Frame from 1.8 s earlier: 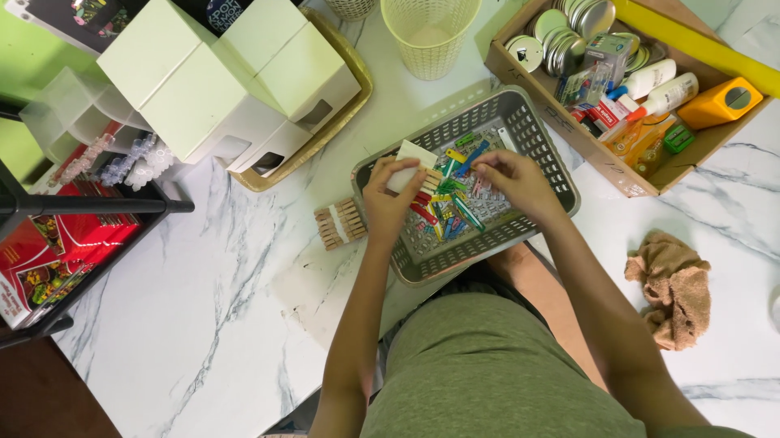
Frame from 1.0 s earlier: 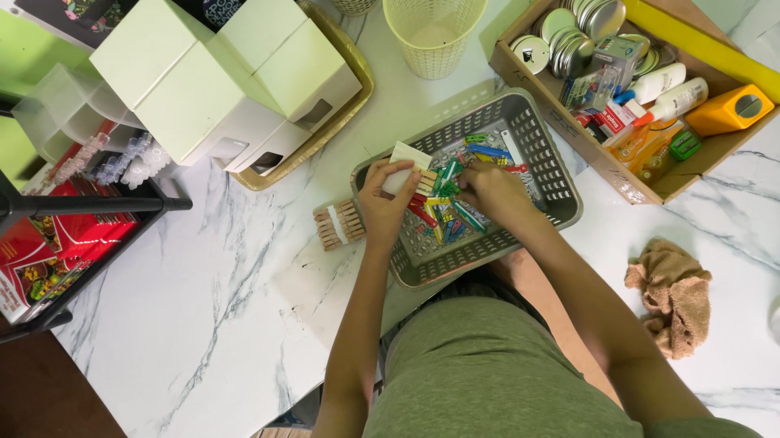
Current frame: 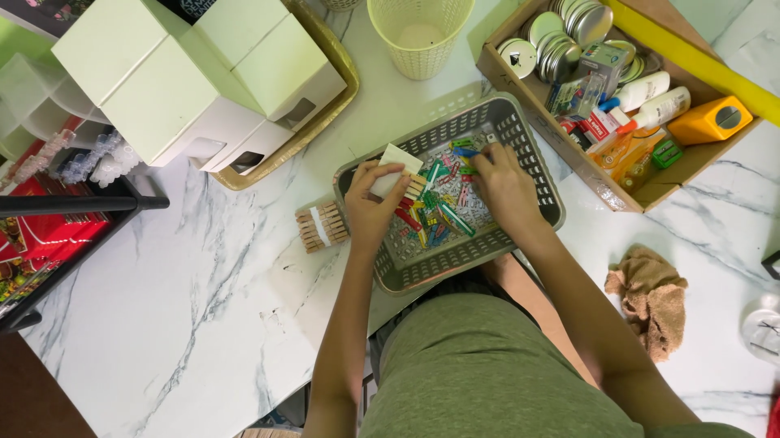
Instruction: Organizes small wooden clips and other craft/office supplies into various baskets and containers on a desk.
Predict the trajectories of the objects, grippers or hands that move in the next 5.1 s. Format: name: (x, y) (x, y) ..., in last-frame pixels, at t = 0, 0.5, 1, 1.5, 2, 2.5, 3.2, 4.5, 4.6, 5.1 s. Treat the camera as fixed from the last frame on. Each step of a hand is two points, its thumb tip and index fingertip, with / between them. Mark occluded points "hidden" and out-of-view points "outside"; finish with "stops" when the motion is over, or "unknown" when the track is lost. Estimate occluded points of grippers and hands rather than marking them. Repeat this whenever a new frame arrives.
white card with mini clothespins: (397, 172) (406, 173) (411, 179) (413, 182) (419, 188) (420, 191) (399, 177) (398, 177) (399, 177) (414, 184)
pink mini clothespin: hidden hidden (442, 189) (437, 197) (439, 200) (437, 200) (415, 191) hidden hidden hidden
left hand: (407, 179)/(400, 167) (417, 186)/(409, 169) (421, 193)/(415, 174) (423, 199)/(417, 180) (429, 206)/(426, 183) (430, 207)/(427, 183) (410, 189)/(403, 169) (411, 189)/(402, 168) (410, 191)/(403, 169) (423, 202)/(417, 178)
right hand: (472, 178)/(474, 164) (458, 201)/(466, 192) (453, 201)/(446, 194) (450, 206)/(447, 205) (451, 206)/(445, 205) (448, 203)/(444, 200) (443, 218)/(450, 207) (446, 197)/(438, 182) (445, 195)/(438, 181) (454, 191)/(457, 181)

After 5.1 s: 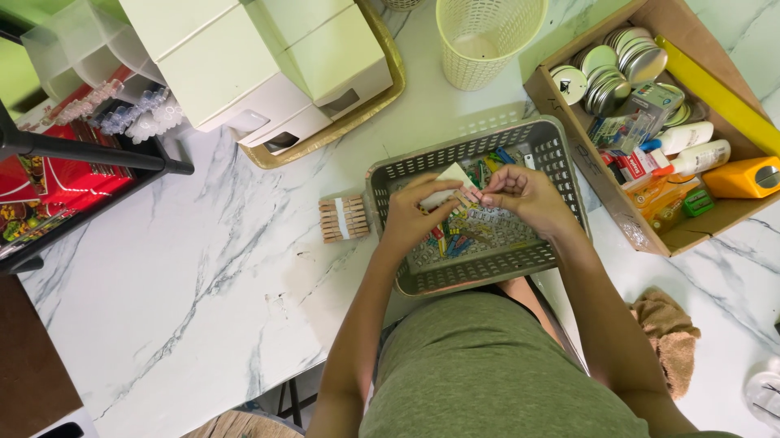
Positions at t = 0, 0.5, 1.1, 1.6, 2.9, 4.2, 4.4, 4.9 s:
white card with mini clothespins: (451, 187) (453, 189) (451, 187) (426, 183) (424, 175) (439, 174) (443, 176) (447, 178)
pink mini clothespin: hidden hidden hidden hidden (399, 186) (417, 185) hidden hidden
pink mini clothespin: (477, 193) (477, 195) (473, 189) (445, 173) hidden hidden hidden hidden
left hand: (456, 206)/(455, 182) (459, 206)/(460, 183) (457, 204)/(454, 179) (436, 188)/(427, 178) (416, 177)/(407, 176) (430, 183)/(417, 177) (433, 185)/(415, 181) (437, 189)/(420, 182)
right hand: (486, 201)/(491, 191) (489, 203)/(496, 194) (483, 192)/(481, 183) (512, 174)/(512, 165) (497, 200)/(506, 185) (475, 209)/(471, 210) stops

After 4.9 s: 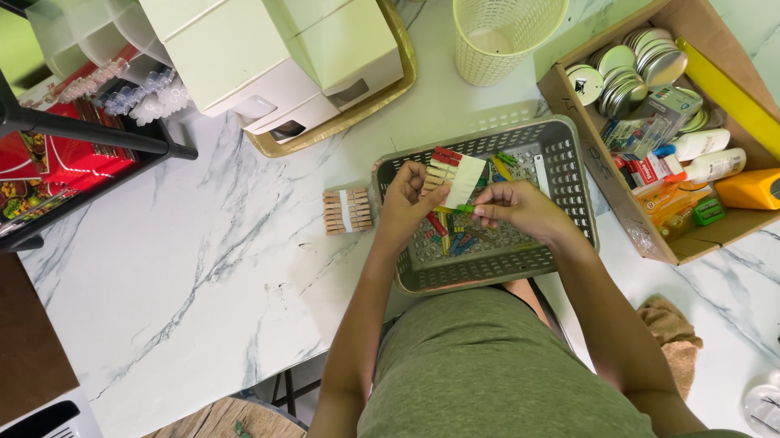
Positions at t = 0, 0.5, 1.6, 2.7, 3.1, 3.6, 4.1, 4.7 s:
white card with mini clothespins: (456, 178) (457, 179) (472, 177) (452, 170) (432, 159) (442, 162) (466, 175) (467, 177)
pink mini clothespin: hidden hidden (446, 188) hidden hidden (422, 179) hidden hidden
pink mini clothespin: hidden hidden (442, 194) hidden hidden (420, 185) hidden hidden
light green mini clothespin: (466, 208) (463, 209) (480, 207) (473, 195) (459, 178) (457, 191) (468, 208) (465, 210)
left hand: (445, 188)/(428, 181) (448, 189)/(430, 179) (455, 200)/(452, 167) (453, 185)/(446, 168) (434, 173)/(426, 157) (440, 173)/(433, 159) (460, 192)/(456, 171) (461, 194)/(457, 176)
right hand: (479, 213)/(474, 210) (477, 213)/(472, 211) (470, 194)/(466, 178) (517, 170)/(518, 162) (512, 169)/(517, 155) (488, 198)/(484, 190) (489, 211)/(485, 207) (481, 211)/(479, 207)

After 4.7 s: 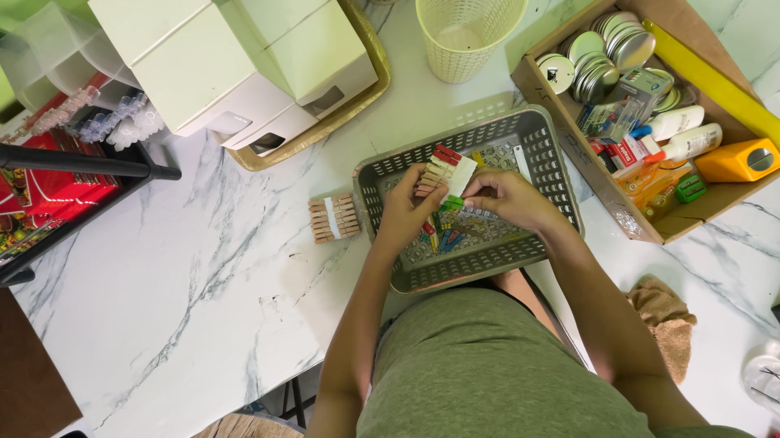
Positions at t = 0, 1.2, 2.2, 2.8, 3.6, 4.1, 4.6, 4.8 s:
white card with mini clothespins: (448, 173) (396, 156) (416, 162) (416, 166) (408, 162) (411, 161) (404, 159) (404, 158)
pink mini clothespin: hidden (379, 176) (400, 183) (403, 188) (399, 186) stops
pink mini clothespin: hidden (379, 182) (400, 189) (404, 194) (400, 192) stops
light green mini clothespin: (450, 206) (420, 184) (435, 185) (439, 184) (435, 181) (437, 180) (431, 177) (431, 177)
light green mini clothespin: (456, 201) (420, 178) (436, 180) (439, 179) (435, 176) (436, 176) (430, 172) (429, 173)
green mini clothespin: hidden hidden (448, 177) (442, 174) (434, 170) (436, 171) (429, 168) (429, 168)
left hand: (444, 190)/(439, 172) (404, 174)/(386, 155) (423, 186)/(403, 162) (426, 187)/(406, 165) (423, 183)/(405, 164) (425, 182)/(407, 166) (418, 180)/(400, 161) (419, 179)/(400, 162)
right hand: (466, 205)/(464, 201) (438, 198)/(436, 193) (463, 176)/(462, 172) (457, 173)/(456, 168) (516, 189)/(509, 186) (496, 183)/(490, 174) (458, 226)/(437, 215) (470, 199)/(453, 184)

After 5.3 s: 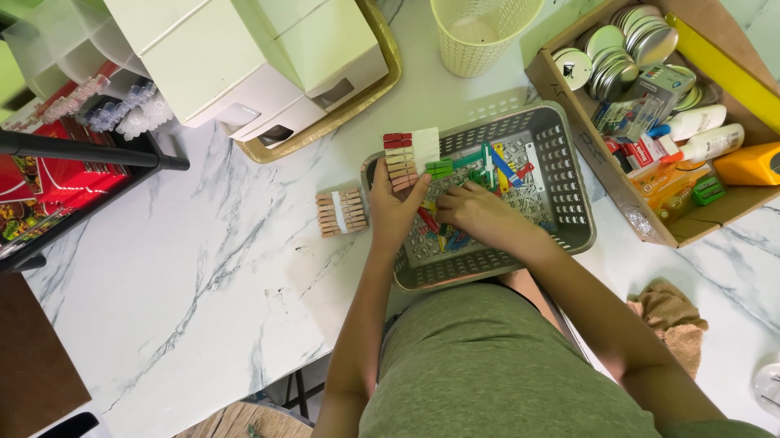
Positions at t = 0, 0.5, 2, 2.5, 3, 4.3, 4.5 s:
white card with mini clothespins: (413, 155) (411, 155) (433, 164) (439, 168) (430, 171) (420, 166) (420, 165)
pink mini clothespin: (403, 180) (402, 180) (418, 185) (422, 188) (409, 188) (402, 185) (401, 184)
pink mini clothespin: (405, 186) (403, 186) (417, 191) (421, 194) (406, 194) (399, 193) (399, 192)
light green mini clothespin: (440, 174) (438, 173) (453, 188) (456, 192) (441, 203) (434, 193) (434, 193)
light green mini clothespin: (439, 169) (437, 168) (453, 183) (457, 187) (444, 198) (436, 189) (436, 188)
green mini clothespin: (439, 164) (437, 163) (454, 178) (458, 183) (446, 193) (438, 184) (438, 183)
dark green mini clothespin: hidden hidden (469, 171) (459, 176) (450, 186) (442, 176) (442, 176)
blue mini clothespin: hidden hidden hidden hidden hidden (474, 191) (483, 172)
left hand: (426, 176)/(408, 158) (425, 176)/(407, 158) (440, 187)/(427, 161) (445, 191)/(432, 166) (439, 186)/(424, 166) (428, 176)/(412, 160) (429, 175)/(412, 160)
right hand: (454, 224)/(441, 222) (469, 217)/(471, 210) (483, 170)/(484, 155) (472, 177)/(475, 157) (461, 187)/(461, 171) (482, 195)/(479, 185) (496, 175)/(491, 166)

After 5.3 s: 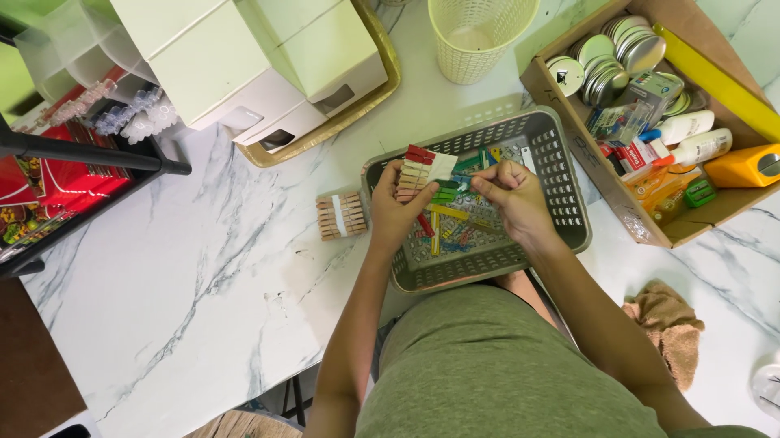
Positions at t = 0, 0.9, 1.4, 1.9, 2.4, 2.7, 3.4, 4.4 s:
white card with mini clothespins: (427, 174) (435, 179) (416, 207) (373, 192) (331, 213) (324, 205) (316, 204) (329, 199)
light green mini clothespin: (442, 201) (446, 204) (431, 233) (393, 214) (346, 228) hidden hidden (347, 212)
light green mini clothespin: (444, 196) (448, 201) (432, 226) (393, 208) (345, 223) hidden hidden (345, 207)
green mini clothespin: (446, 191) (450, 196) (434, 221) (393, 202) (344, 218) hidden hidden (344, 201)
dark green mini clothespin: (448, 184) (450, 191) (434, 215) (391, 195) (343, 212) hidden hidden (343, 196)
blue mini clothespin: (463, 179) (452, 184) (433, 209) (392, 187) (343, 207) (337, 205) (329, 200) (342, 192)
left hand: (435, 185)/(421, 167) (442, 192)/(428, 171) (408, 213)/(405, 196) (362, 196)/(357, 183) (320, 217)/(308, 207) (323, 214)/(299, 205) (314, 219)/(284, 196) (429, 200)/(433, 197)
right hand: (479, 183)/(509, 187) (459, 193)/(473, 190) (446, 211)/(446, 204) (420, 236)/(415, 226) (379, 230)/(371, 219) (338, 249)/(325, 224) (329, 243)/(325, 207) (458, 206)/(464, 198)

